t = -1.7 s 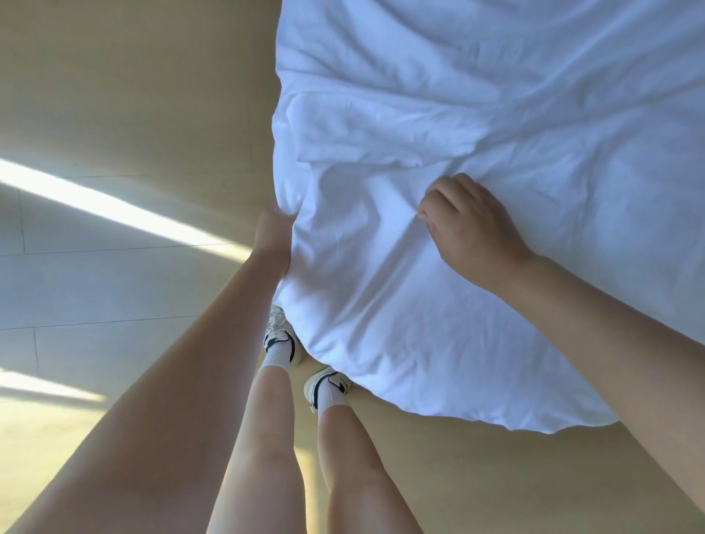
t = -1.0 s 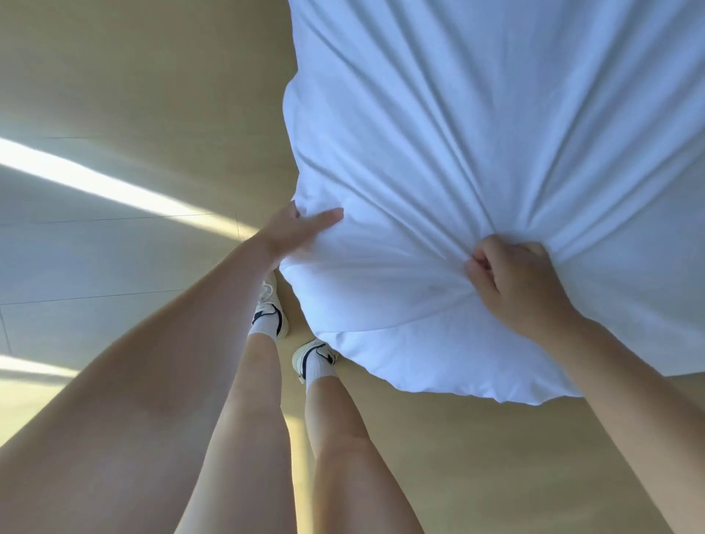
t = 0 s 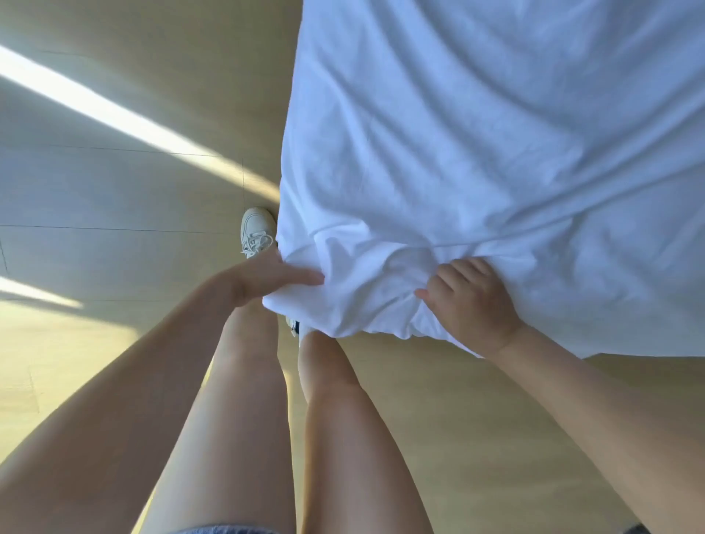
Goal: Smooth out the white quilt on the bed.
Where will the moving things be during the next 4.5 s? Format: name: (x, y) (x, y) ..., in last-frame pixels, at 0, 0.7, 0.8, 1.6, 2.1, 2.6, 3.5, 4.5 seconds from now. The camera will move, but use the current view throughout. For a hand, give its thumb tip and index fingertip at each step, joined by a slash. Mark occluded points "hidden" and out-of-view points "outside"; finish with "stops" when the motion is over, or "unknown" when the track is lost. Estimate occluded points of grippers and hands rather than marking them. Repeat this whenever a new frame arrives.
white quilt: (496, 165) (495, 240) (492, 253) (472, 276) (490, 303) (522, 300) (699, 247) outside
left hand: (333, 284)/(332, 256) (321, 344)/(312, 349) (297, 331)/(295, 342) (241, 369)/(247, 360) (250, 355)/(245, 348) (255, 351)/(245, 338) (641, 365)/(634, 317) outside
right hand: (422, 274)/(442, 291) (465, 344)/(451, 346) (455, 346)/(448, 352) (432, 341)/(433, 363) (441, 373)/(438, 425) (436, 401)/(436, 429) (616, 340)/(610, 349) outside

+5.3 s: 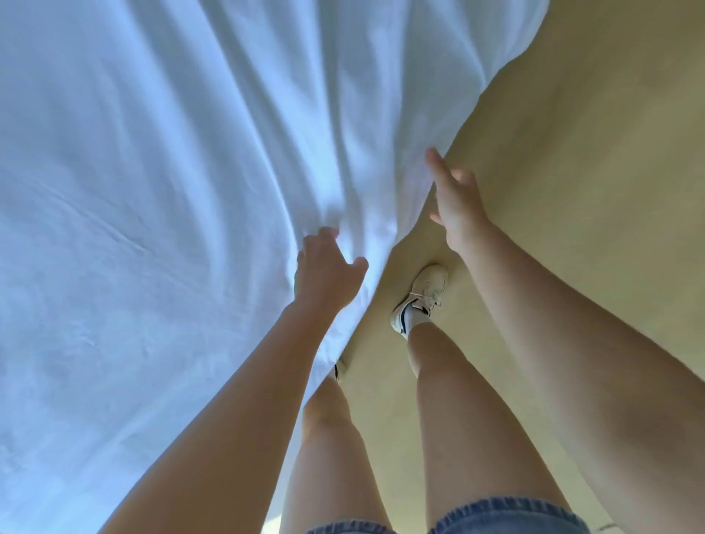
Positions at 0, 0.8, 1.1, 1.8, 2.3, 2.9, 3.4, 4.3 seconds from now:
white quilt: (198, 209) outside outside outside outside outside outside outside
left hand: (359, 254)/(332, 228) (457, 49)/(433, 49) outside/(440, 4) outside outside outside outside outside
right hand: (423, 152)/(428, 172) (522, 94)/(542, 105) outside outside outside unknown

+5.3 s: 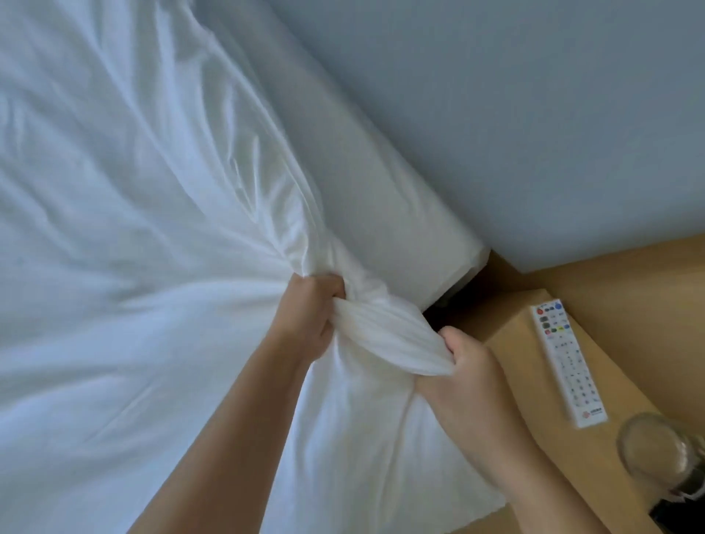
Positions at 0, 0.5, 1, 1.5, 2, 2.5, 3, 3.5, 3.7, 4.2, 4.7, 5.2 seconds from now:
white quilt: (165, 264) (207, 242) (222, 276) (254, 368) (194, 427) (195, 428) (204, 408) (269, 387) (269, 388) (240, 410) (92, 526) outside
left hand: (340, 298)/(331, 292) (407, 274)/(399, 249) (379, 350)/(375, 309) (298, 491)/(309, 492) (214, 507)/(228, 479) outside outside/(225, 514) outside outside outside outside outside
right hand: (414, 370)/(427, 374) (463, 286)/(473, 294) (412, 278)/(432, 244) (366, 457)/(361, 466) (326, 430)/(315, 410) (340, 448)/(346, 438) (429, 364)/(416, 351) (494, 366)/(496, 372) (469, 384)/(448, 382) (394, 444)/(400, 459) outside outside

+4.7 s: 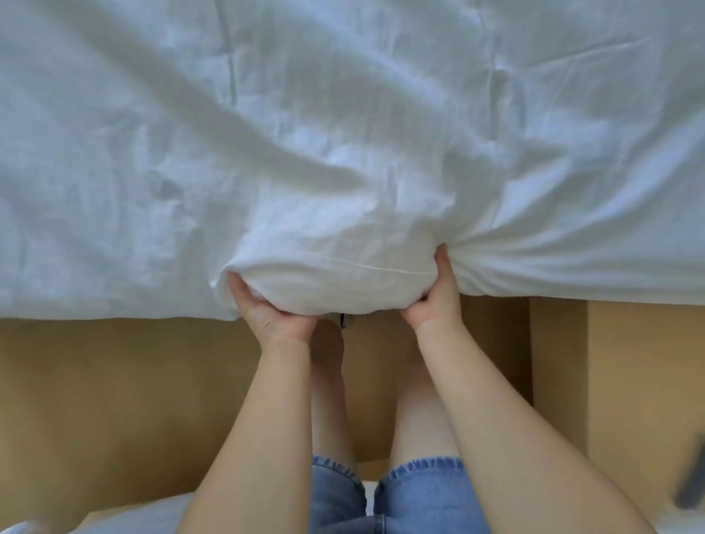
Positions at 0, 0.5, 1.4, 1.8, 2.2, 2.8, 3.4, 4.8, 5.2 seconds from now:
white quilt: (352, 154) (264, 199) (184, 191) (131, 177) (62, 166) (99, 216) (226, 198) (331, 227) (374, 175)
left hand: (240, 258)/(279, 243) (170, 334)/(178, 325) (88, 293)/(132, 273) (117, 339)/(110, 316) (67, 285)/(79, 265) (129, 364)/(151, 349) (234, 295)/(235, 292) (325, 356)/(335, 348) (333, 261)/(335, 253)
right hand: (433, 239)/(411, 238) (387, 275)/(350, 264) (181, 287)/(208, 240) (105, 267)/(109, 275) (119, 202)/(108, 222) (115, 297)/(141, 271) (222, 265)/(218, 281) (327, 287)/(339, 293) (409, 252)/(407, 233)

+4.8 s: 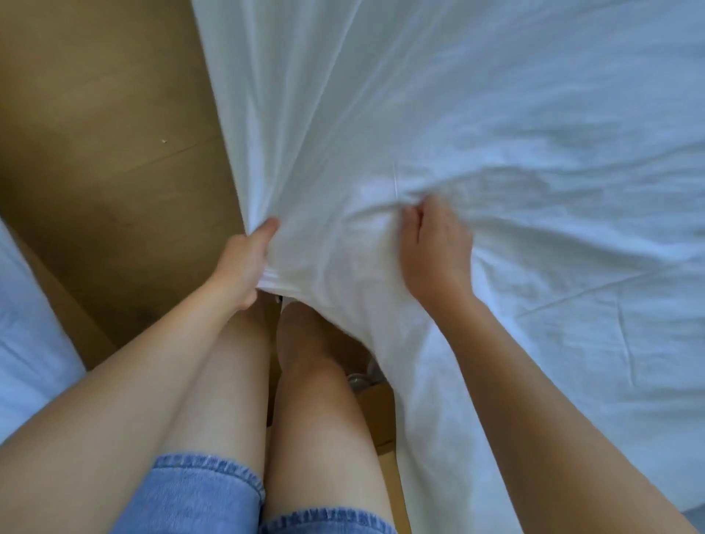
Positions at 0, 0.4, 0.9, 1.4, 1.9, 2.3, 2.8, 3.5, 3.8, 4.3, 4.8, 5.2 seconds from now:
white quilt: (496, 198) (534, 230) (522, 254) (521, 295) (501, 341) (530, 363) (539, 350) (645, 417) (688, 418) outside (652, 315) (595, 262)
left hand: (289, 212)/(292, 220) (412, 198)/(417, 197) (386, 219)/(380, 214) (415, 248)/(399, 246) (478, 425)/(458, 411) (495, 439)/(482, 431) (461, 427)/(452, 400) (610, 483)/(644, 481) (629, 478)/(654, 486) (631, 441)/(660, 444) (535, 380)/(547, 367) (464, 276)/(517, 255)
right hand: (415, 204)/(417, 223) (444, 281)/(461, 275) (440, 310)/(462, 279) (414, 409)/(413, 367) (442, 490)/(456, 483) (491, 469)/(507, 466) (483, 447)/(478, 444) (599, 485)/(606, 493) (635, 499)/(625, 512) (621, 479)/(605, 496) (525, 403)/(541, 385) (571, 316)/(604, 319)

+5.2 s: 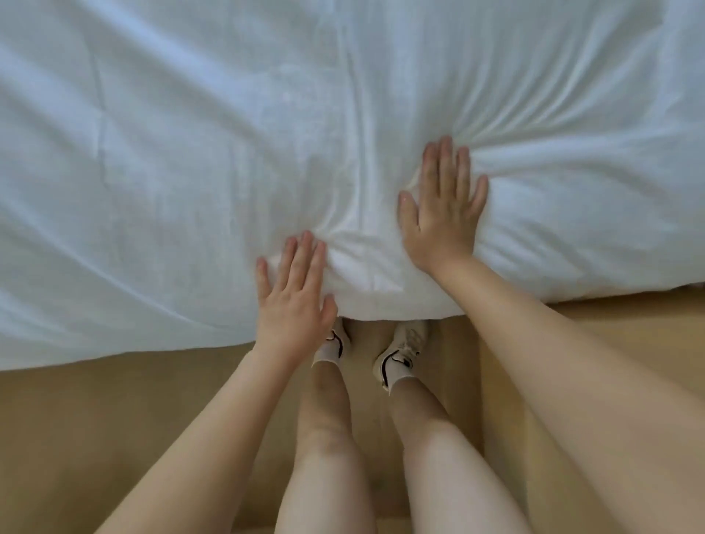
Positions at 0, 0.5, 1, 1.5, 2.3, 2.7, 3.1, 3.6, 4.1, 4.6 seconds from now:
white quilt: (342, 165) (122, 215) (35, 235) (17, 225) outside outside outside outside outside (25, 247)
left hand: (323, 302)/(315, 247) (107, 322)/(72, 310) (31, 306)/(66, 299) (44, 343)/(80, 339) outside outside/(7, 341) outside (13, 372)/(43, 358) (46, 331)/(106, 314) (80, 396)/(80, 402)
right hand: (402, 196)/(427, 146) (158, 314)/(138, 265) (71, 322)/(42, 268) (69, 333)/(50, 283) outside outside outside (48, 368)/(31, 341) (55, 348)/(35, 320) (57, 335)/(33, 298)

